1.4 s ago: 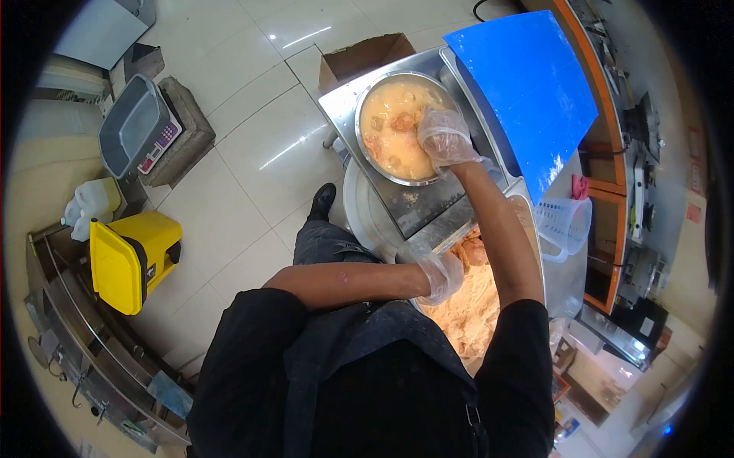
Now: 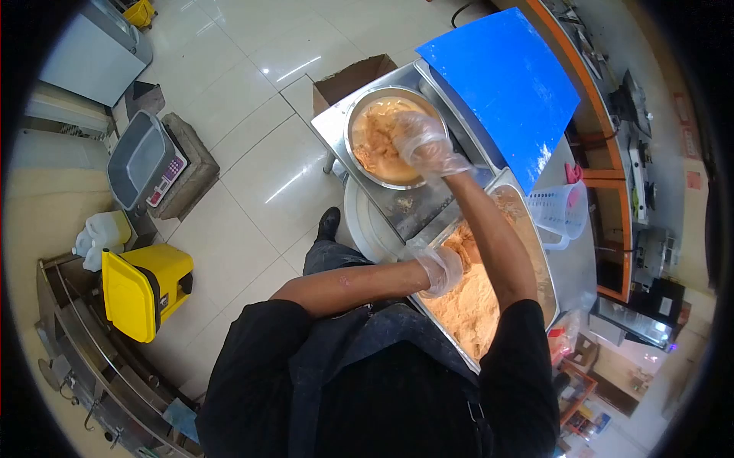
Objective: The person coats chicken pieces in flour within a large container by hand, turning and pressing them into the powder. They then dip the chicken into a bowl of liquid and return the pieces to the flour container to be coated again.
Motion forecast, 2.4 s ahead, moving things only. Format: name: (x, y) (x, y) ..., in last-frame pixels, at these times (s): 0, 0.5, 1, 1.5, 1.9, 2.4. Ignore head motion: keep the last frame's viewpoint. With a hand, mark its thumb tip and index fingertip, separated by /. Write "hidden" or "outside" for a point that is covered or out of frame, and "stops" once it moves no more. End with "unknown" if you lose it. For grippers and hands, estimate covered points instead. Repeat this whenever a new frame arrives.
bunch of battered chicken pieces: (390, 129) (441, 91) (542, 219) hidden hidden hidden
battered chicken piece: (364, 156) (364, 156) (364, 156) (364, 156) (369, 156) (419, 127)
right hand: (400, 143)/(396, 125) (455, 81)/(449, 73) (542, 221)/(540, 207) (439, 174)/(438, 156) (372, 154)/(370, 145) (420, 134)/(421, 129)

